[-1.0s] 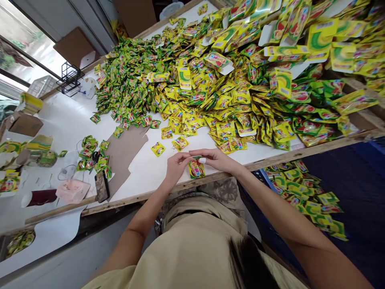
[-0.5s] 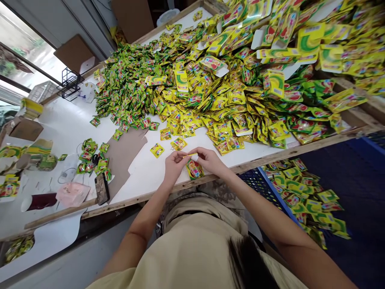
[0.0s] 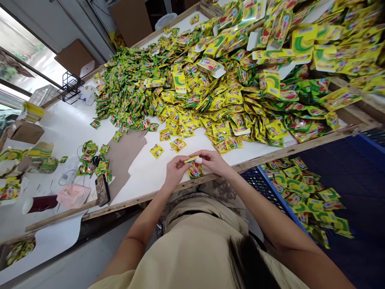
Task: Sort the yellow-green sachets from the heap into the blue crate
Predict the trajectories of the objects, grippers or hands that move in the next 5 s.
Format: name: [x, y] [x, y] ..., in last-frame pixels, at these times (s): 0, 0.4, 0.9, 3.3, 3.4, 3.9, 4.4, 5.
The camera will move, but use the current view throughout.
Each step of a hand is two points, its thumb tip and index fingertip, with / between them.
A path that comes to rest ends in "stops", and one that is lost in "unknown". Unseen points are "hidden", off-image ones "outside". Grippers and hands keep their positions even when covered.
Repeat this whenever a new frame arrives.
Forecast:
bunch of small yellow sachets: [177, 144] [177, 144] [177, 144] [190, 152] [190, 151] [192, 150] [191, 153] [192, 157]
small yellow sachet: [156, 151] [156, 151] [156, 150] [167, 151] stops
left hand: [193, 164]/[189, 160] [192, 164]/[190, 163] [158, 150]/[153, 145] unknown
right hand: [194, 160]/[189, 158] [194, 161]/[189, 160] [273, 157]/[275, 156] [193, 150]/[199, 151] [192, 150]/[199, 151] [194, 145]/[197, 148] [198, 148]/[197, 145] [198, 153]/[193, 150]

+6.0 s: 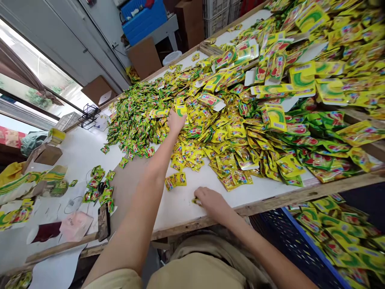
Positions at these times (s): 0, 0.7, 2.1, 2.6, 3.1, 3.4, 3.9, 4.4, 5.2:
yellow-green carton pack: [181, 111] [190, 193] [199, 194] [200, 204] [199, 207] [200, 205] [199, 206] [198, 207] [197, 209]
bunch of small yellow sachets: [197, 201] [218, 205] [201, 184] [202, 189] [201, 193] [200, 191] hidden hidden hidden
left hand: [185, 114]/[174, 109] [181, 183]/[189, 182] [205, 199]/[196, 182] [208, 200]/[202, 189] [209, 202]/[201, 191] [209, 201]/[202, 192] [208, 202]/[202, 192] [207, 206]/[203, 196] [192, 192]/[202, 188]
right hand: [204, 201]/[197, 200] [224, 205]/[214, 200] [208, 185]/[200, 178] [208, 186]/[204, 185] [205, 188]/[202, 187] [206, 188]/[200, 186] [203, 191]/[196, 193] [205, 188]/[197, 186] [201, 193]/[198, 188]

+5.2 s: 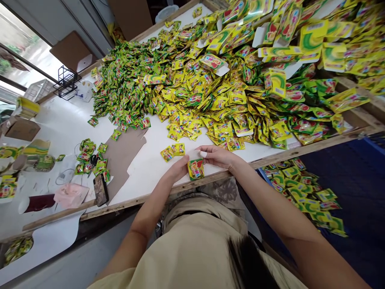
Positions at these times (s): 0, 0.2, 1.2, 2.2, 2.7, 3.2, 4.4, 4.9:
yellow-green carton pack: [196, 168] [194, 168] [195, 170] [197, 171] [198, 172] [339, 206] hidden hidden
left hand: [190, 155]/[199, 153] [191, 161]/[197, 157] [193, 165]/[190, 161] [191, 167]/[193, 160] [195, 173]/[197, 170] [166, 153]/[160, 146] [180, 145]/[180, 145] [191, 157]/[188, 146]
right hand: [199, 155]/[196, 153] [197, 159]/[193, 155] [195, 162]/[193, 161] [200, 162]/[193, 160] [203, 169]/[192, 164] [301, 166]/[303, 163] [193, 157]/[189, 154] [195, 157]/[190, 156]

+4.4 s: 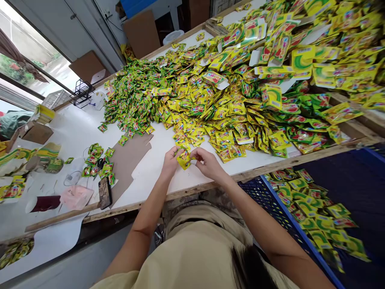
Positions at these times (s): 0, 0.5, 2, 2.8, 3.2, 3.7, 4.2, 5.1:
yellow-green carton pack with white flap: [215, 79] [215, 79] [215, 79] [206, 139] [203, 162] [206, 166] [200, 169] [198, 170]
bunch of small yellow-green sachets: [183, 158] [187, 159] [195, 169] [230, 151] [216, 152] [211, 159] [199, 156] [199, 157]
left hand: [184, 150]/[184, 151] [194, 162]/[192, 152] [211, 86]/[204, 74] [212, 146]/[204, 134] [211, 168]/[201, 158] [213, 172]/[203, 160] [202, 160]/[198, 153] [194, 153]/[194, 159]
right hand: [197, 162]/[193, 159] [198, 163]/[193, 161] [201, 169]/[197, 167] [229, 155]/[231, 147] [217, 155]/[216, 152] [219, 157]/[212, 155] [214, 154]/[199, 149] [211, 156]/[206, 159]

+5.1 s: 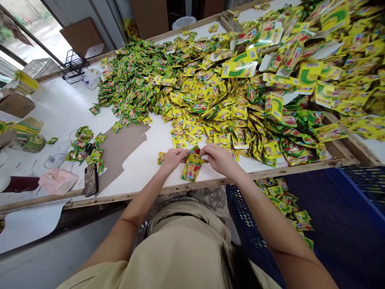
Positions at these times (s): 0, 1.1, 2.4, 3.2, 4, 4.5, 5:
left hand: [191, 150]/[190, 157] [198, 160]/[192, 158] [202, 169]/[195, 151] [203, 172]/[200, 166] [203, 170]/[199, 164] [197, 170]/[193, 165] [187, 158]/[195, 159]
right hand: [207, 156]/[201, 158] [208, 150]/[196, 146] [201, 157]/[199, 152] [202, 160]/[199, 161] [201, 159]/[195, 160] [203, 154]/[200, 148] [198, 160]/[195, 157]

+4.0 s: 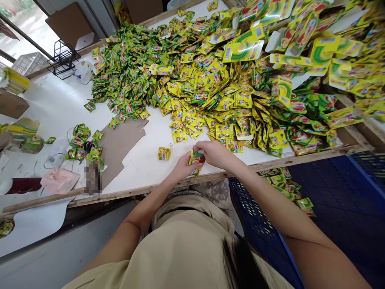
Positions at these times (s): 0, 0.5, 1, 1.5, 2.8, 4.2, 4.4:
yellow-green carton pack with white flap: [196, 162] [192, 165] [191, 167] [190, 166] [188, 169] [233, 173] hidden
left hand: [204, 164]/[201, 158] [198, 164]/[194, 159] [187, 152]/[196, 153] [189, 155]/[196, 153] [184, 165]/[183, 162] [170, 154]/[168, 147] [165, 153]/[160, 146]
right hand: [202, 152]/[196, 154] [205, 148]/[201, 142] [199, 154]/[195, 151] [189, 156]/[191, 153] [191, 162]/[187, 161] [230, 158]/[227, 161] [272, 168]/[272, 164]

